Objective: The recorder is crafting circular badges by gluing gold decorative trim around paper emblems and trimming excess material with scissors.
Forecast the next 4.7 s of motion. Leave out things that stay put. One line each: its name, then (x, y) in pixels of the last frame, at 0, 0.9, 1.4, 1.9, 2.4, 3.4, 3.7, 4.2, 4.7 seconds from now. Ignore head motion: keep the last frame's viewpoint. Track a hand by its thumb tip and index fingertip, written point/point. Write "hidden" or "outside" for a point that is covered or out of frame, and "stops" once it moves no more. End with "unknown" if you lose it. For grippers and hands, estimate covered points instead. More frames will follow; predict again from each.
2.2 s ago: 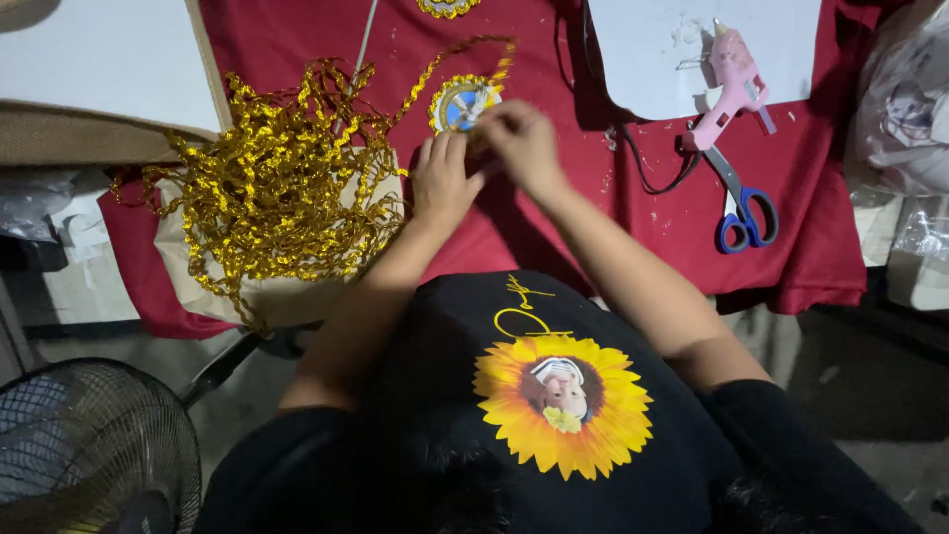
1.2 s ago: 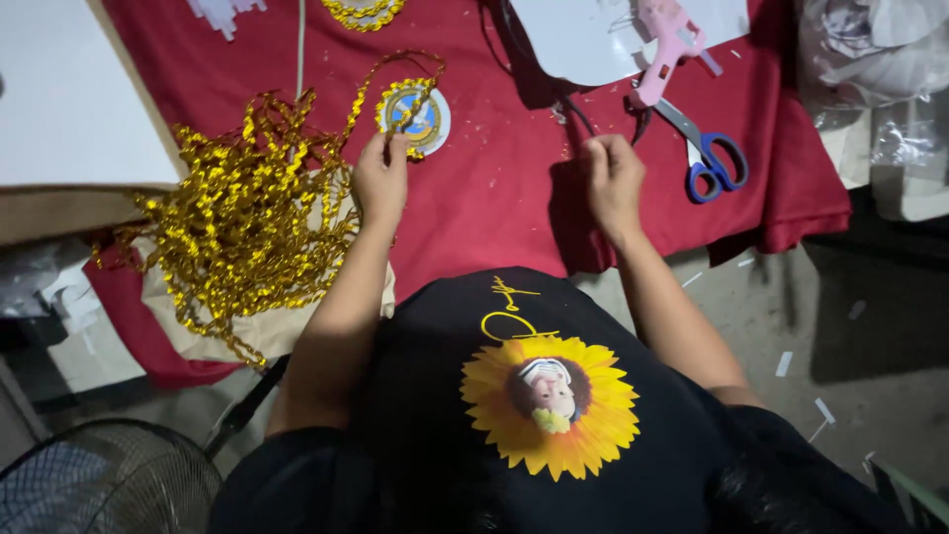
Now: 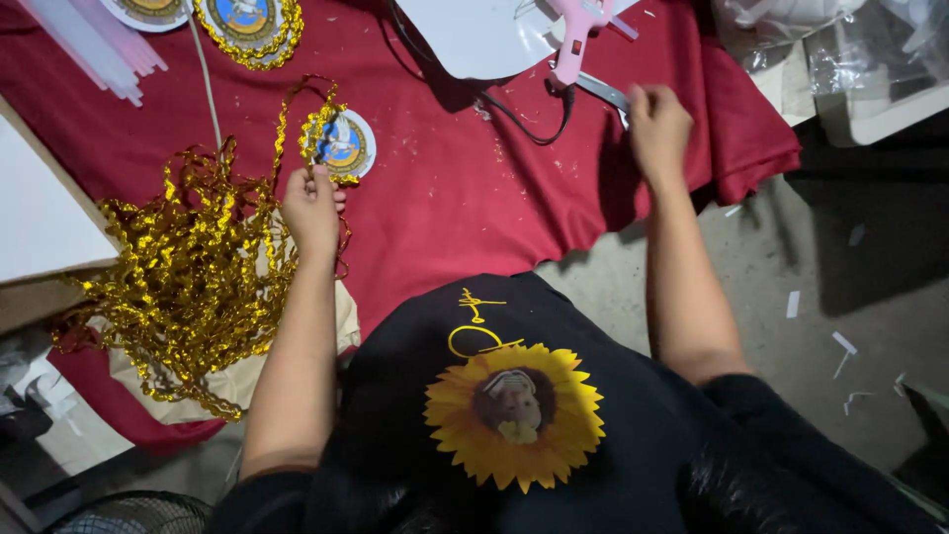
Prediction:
round paper emblem badge: (340, 144) (335, 156) (343, 152) (342, 157) (333, 152) (320, 147) (334, 145) stops
pink hot glue gun: (580, 22) outside (446, 118) (415, 161) (478, 143) (472, 146) (439, 154) (394, 158) (386, 157)
gold decorative trim strand: (323, 122) (314, 132) (356, 148) (350, 138) (365, 99) (342, 138) (345, 137) (353, 151) (354, 149)
left hand: (320, 166)/(328, 176) (311, 179)/(322, 185) (328, 186)/(330, 176) (335, 181)/(330, 176) (380, 186)/(361, 174) (317, 180)/(315, 171) (323, 173)/(322, 163) stops
right hand: (637, 89)/(642, 94) outside (469, 143)/(465, 126) (427, 170)/(431, 181) (495, 151)/(484, 172) (491, 155)/(477, 173) (456, 164)/(448, 176) (404, 168)/(408, 173) (394, 168)/(399, 170)

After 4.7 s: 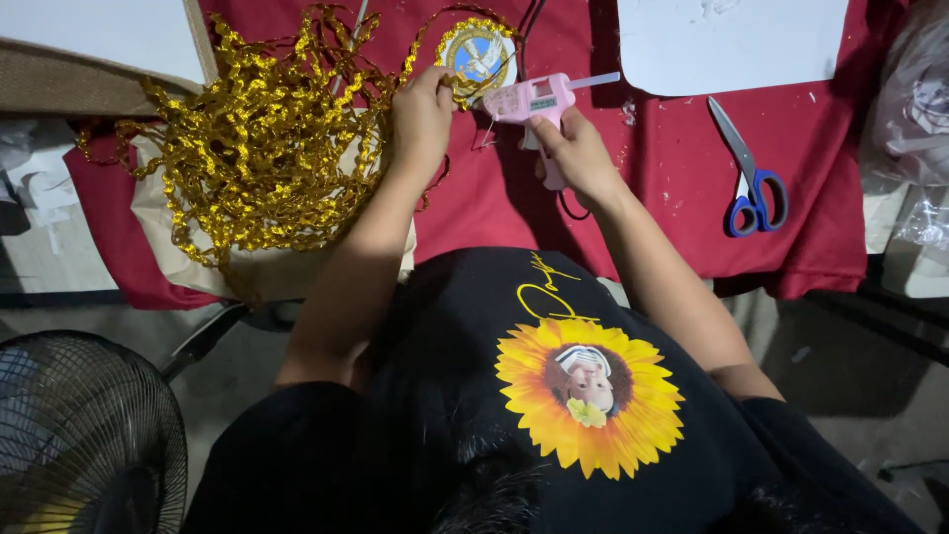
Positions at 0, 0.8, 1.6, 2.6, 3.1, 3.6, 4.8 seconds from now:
pink hot glue gun: (534, 102) (537, 101) (537, 102) (558, 101) (567, 98) (574, 95) (576, 84)
right hand: (535, 116)/(532, 121) (537, 117)/(537, 127) (539, 116)/(539, 127) (561, 114)/(555, 125) (568, 112)/(564, 124) (576, 105)/(569, 117) (578, 98)/(574, 107)

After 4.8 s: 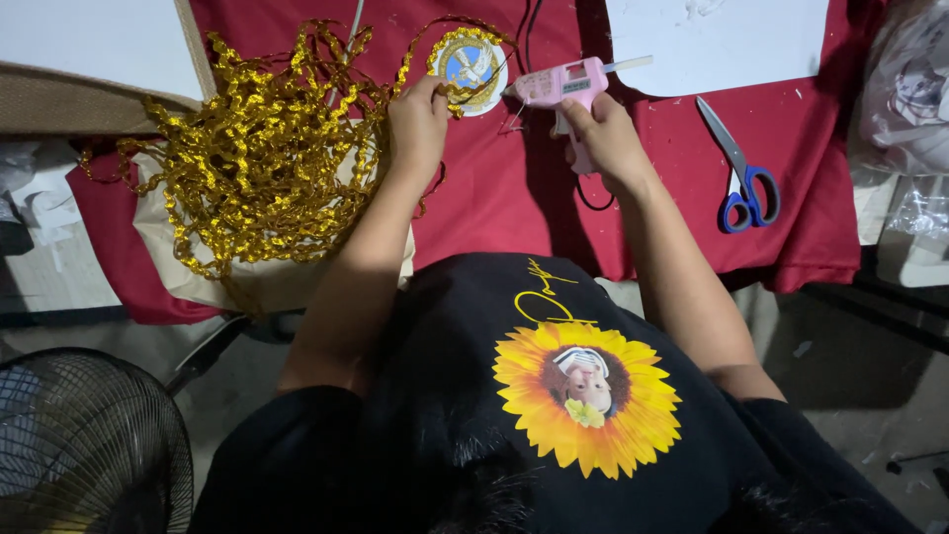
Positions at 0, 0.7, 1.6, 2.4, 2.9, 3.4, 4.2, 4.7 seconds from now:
pink hot glue gun: (565, 88) (560, 79) (760, 83) (772, 80) stops
gold decorative trim strand: (488, 83) (488, 82) (491, 81) (504, 61) (534, 92) (524, 109) (525, 105) (525, 100)
left hand: (440, 91)/(444, 81) (440, 93)/(442, 79) (443, 91)/(446, 79) (470, 108)/(460, 97) (456, 123)/(464, 109) (457, 140)/(464, 121) (459, 146)/(470, 115) (460, 144)/(470, 114)
right hand: (568, 101)/(565, 110) (556, 104)/(582, 96) (797, 88)/(795, 104) (496, 82)/(497, 87) (536, 101)/(537, 96) (502, 132)/(504, 107) (506, 117)/(515, 111) (505, 108)/(514, 105)

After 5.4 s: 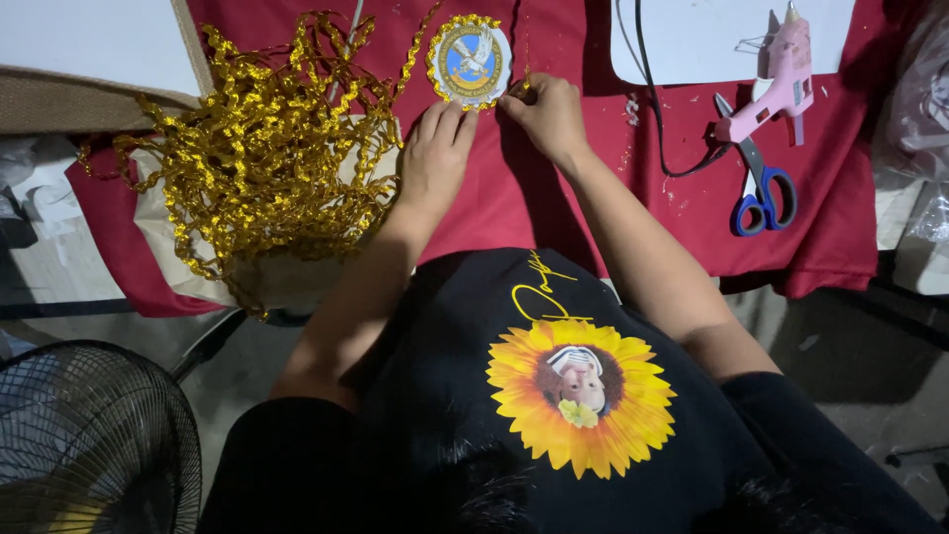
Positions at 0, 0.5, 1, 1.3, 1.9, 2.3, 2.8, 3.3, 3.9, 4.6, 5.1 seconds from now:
gold decorative trim strand: (526, 83) (535, 68) (532, 63) (531, 58) (527, 43) (522, 41) (518, 42) (514, 42) (509, 52) (506, 57) (507, 63)
left hand: (462, 139)/(471, 110) (468, 139)/(482, 104) (469, 139)/(485, 101) (476, 135)/(491, 95) (474, 134)/(488, 94) (476, 133)/(491, 94) (477, 133)/(491, 92) (476, 134)/(492, 92) (477, 136)/(491, 96) (453, 146)/(458, 110) (453, 159)/(460, 125)
right hand: (504, 100)/(517, 99) (512, 93)/(514, 95) (511, 84)/(519, 81) (510, 83)/(522, 81) (517, 67)/(521, 70) (513, 67)/(519, 65) (510, 69)/(517, 63) (507, 73)/(518, 55) (518, 88)/(508, 75) (530, 81)/(518, 69) (522, 133)/(502, 111)

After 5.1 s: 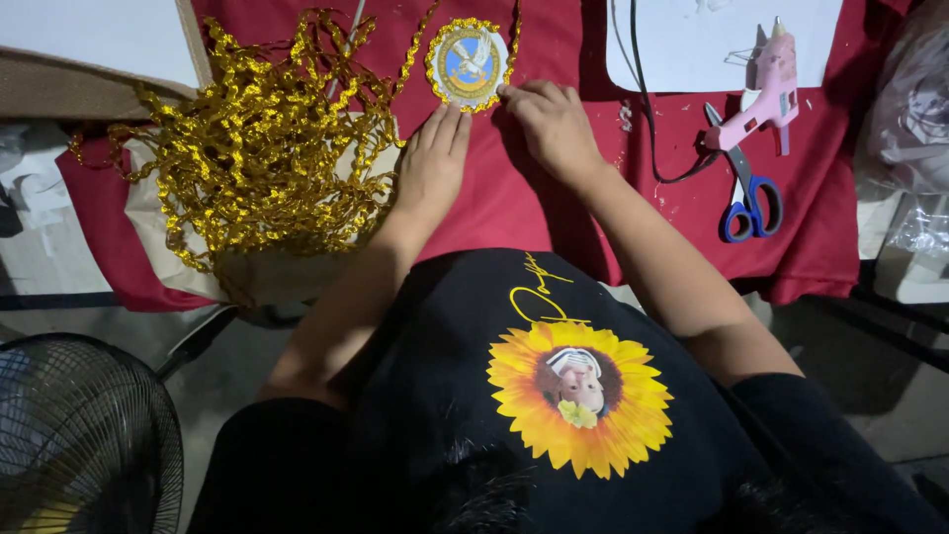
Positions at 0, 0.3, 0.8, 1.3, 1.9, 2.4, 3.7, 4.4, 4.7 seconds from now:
left hand: (456, 147)/(464, 113) (461, 148)/(471, 114) (464, 146)/(468, 112) (462, 147)/(465, 113) (444, 140)/(459, 108) (442, 118)/(445, 104) (481, 149)/(474, 104) (480, 144)/(473, 108) (443, 78)/(415, 53)
right hand: (526, 122)/(507, 98) (513, 133)/(502, 124) (507, 146)/(492, 129) (508, 122)/(502, 118) (511, 141)/(507, 132) (504, 155)/(496, 137) (518, 118)/(513, 112) (516, 115)/(509, 103) (557, 63)/(550, 74)

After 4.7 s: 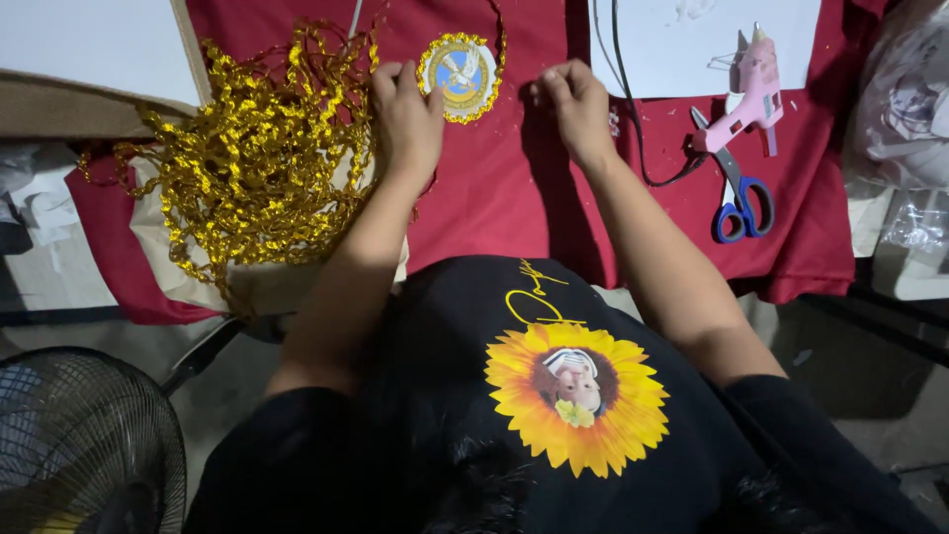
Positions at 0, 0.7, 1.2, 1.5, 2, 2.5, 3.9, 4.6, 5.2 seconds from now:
round paper emblem badge: (458, 77) (466, 21) (451, 88) (454, 81) (452, 86) (432, 90) (464, 83) (471, 81) (472, 81)
pink hot glue gun: (753, 92) (753, 92) (753, 92) (753, 92) (769, 78) (821, 32) (543, 117) (533, 113) (527, 109)
gold decorative trim strand: (503, 47) (519, 10) (505, 55) (512, 53) (511, 56) (464, 72) (462, 71) (473, 72) (474, 72)
left hand: (439, 88)/(411, 65) (427, 16)/outside (430, 69)/(419, 39) (502, 119)/(490, 87) (501, 93)/(498, 86) (457, 119)/(451, 112) (455, 133)/(452, 122) (455, 129)/(453, 117) (455, 125)/(455, 115)
right hand: (551, 71)/(544, 81) (555, 113)/(547, 121) (592, 125)/(600, 142) (617, 135)/(612, 138) (750, 96)/(749, 116) (795, 77)/(844, 41) (549, 129)/(546, 144) (539, 123)/(542, 136) (528, 123)/(532, 130)

